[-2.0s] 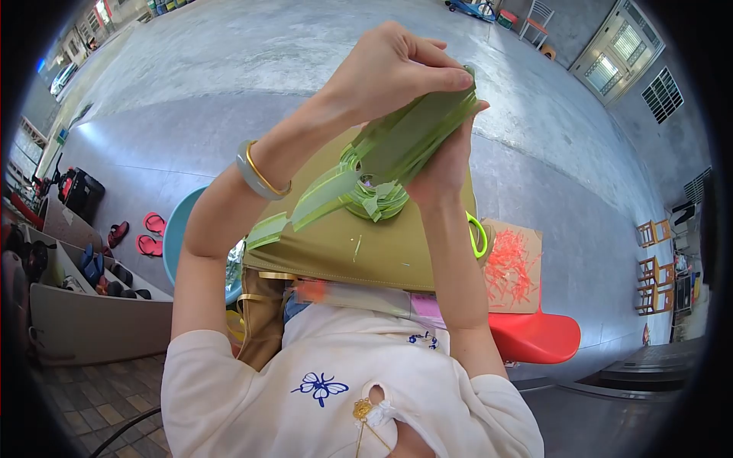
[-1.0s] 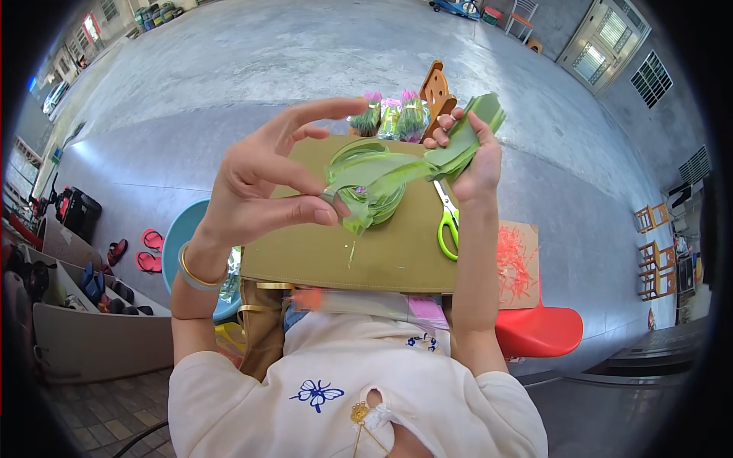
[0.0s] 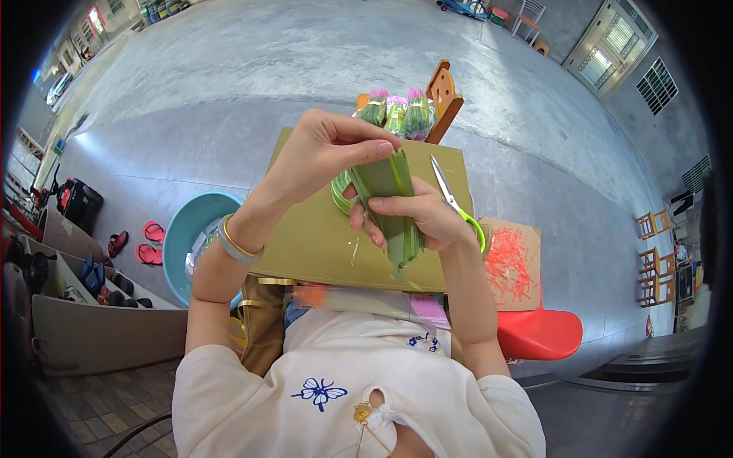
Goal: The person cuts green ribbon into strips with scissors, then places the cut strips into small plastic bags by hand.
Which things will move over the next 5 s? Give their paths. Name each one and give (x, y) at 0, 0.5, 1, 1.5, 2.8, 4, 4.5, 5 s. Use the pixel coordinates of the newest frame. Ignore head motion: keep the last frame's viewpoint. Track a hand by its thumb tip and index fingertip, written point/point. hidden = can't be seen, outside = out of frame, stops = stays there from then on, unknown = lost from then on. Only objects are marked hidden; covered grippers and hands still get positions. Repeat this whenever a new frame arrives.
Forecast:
folded green ribbon strip: (389, 200) (372, 174) (380, 221) (415, 183) (432, 176) (395, 176) (393, 179) (391, 184)
left hand: (388, 150)/(391, 147) (366, 128)/(372, 142) (377, 172)/(400, 148) (373, 220)/(394, 220) (395, 208)/(392, 205) (376, 180)/(372, 152) (371, 170)/(369, 158) (370, 160)/(379, 143)
right hand: (373, 205)/(351, 194) (391, 184)/(391, 139) (384, 217)/(363, 212) (426, 172)/(395, 170) (434, 172)/(404, 163) (400, 211)/(390, 189) (392, 201)/(387, 192) (393, 204)/(382, 199)

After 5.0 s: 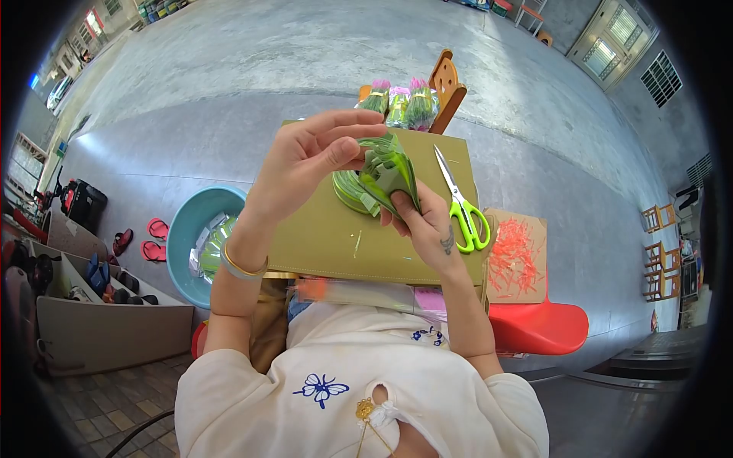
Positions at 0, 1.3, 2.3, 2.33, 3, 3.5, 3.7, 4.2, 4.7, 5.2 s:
folded green ribbon strip: (392, 174) (469, 157) (391, 175) (394, 169) (408, 170) (377, 182) (375, 190) (374, 183) (375, 154) (365, 168)
clear plastic bag with white header: hidden hidden (375, 144) (405, 136) (344, 122) (327, 126) (349, 141) (364, 135) (363, 134) (357, 155)
left hand: (367, 149)/(376, 131) (368, 306)/(370, 300) (356, 144)/(354, 143) (355, 147)/(355, 141) (334, 151)/(343, 130) (346, 164)/(357, 125) (343, 185)/(378, 168) (345, 183)/(374, 172) (361, 186)/(389, 177) (371, 197)/(388, 174)
right hand: (394, 194)/(382, 190) (467, 162)/(448, 166) (393, 183)/(371, 179) (393, 177)/(372, 176) (407, 167)/(391, 184) (373, 176)/(360, 190) (379, 186)/(369, 201) (366, 185)/(358, 196) (386, 184)/(372, 198) (392, 202)/(392, 183)

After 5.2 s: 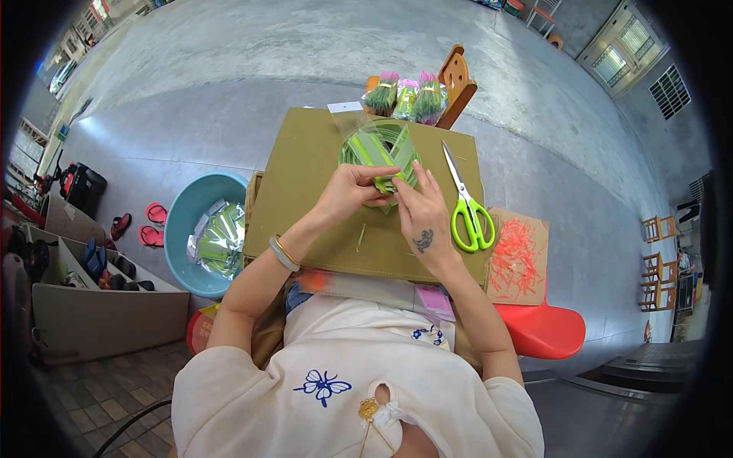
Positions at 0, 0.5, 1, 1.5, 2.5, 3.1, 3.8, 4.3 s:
folded green ribbon strip: (373, 160) (361, 148) (363, 153) (365, 157) (377, 177) (375, 186) stops
clear plastic bag with white header: (365, 147) (359, 148) (361, 152) (366, 161) (377, 186) (375, 176) stops
red adhesive backing strip: hidden (364, 210) (373, 208) (500, 264) hidden hidden hidden hidden
left hand: (378, 191)/(396, 167) (374, 192)/(370, 154) (371, 195)/(359, 158) (355, 193)/(332, 165) (374, 217)/(375, 204) (364, 222)/(357, 226) (363, 220)/(357, 226) (362, 212)/(361, 219)
right hand: (400, 197)/(400, 177) (370, 197)/(376, 176) (383, 207)/(391, 201) (498, 265)/(505, 264) (394, 218)/(391, 204) (391, 223)/(395, 227) (390, 223)/(389, 214) (383, 211)/(388, 206)

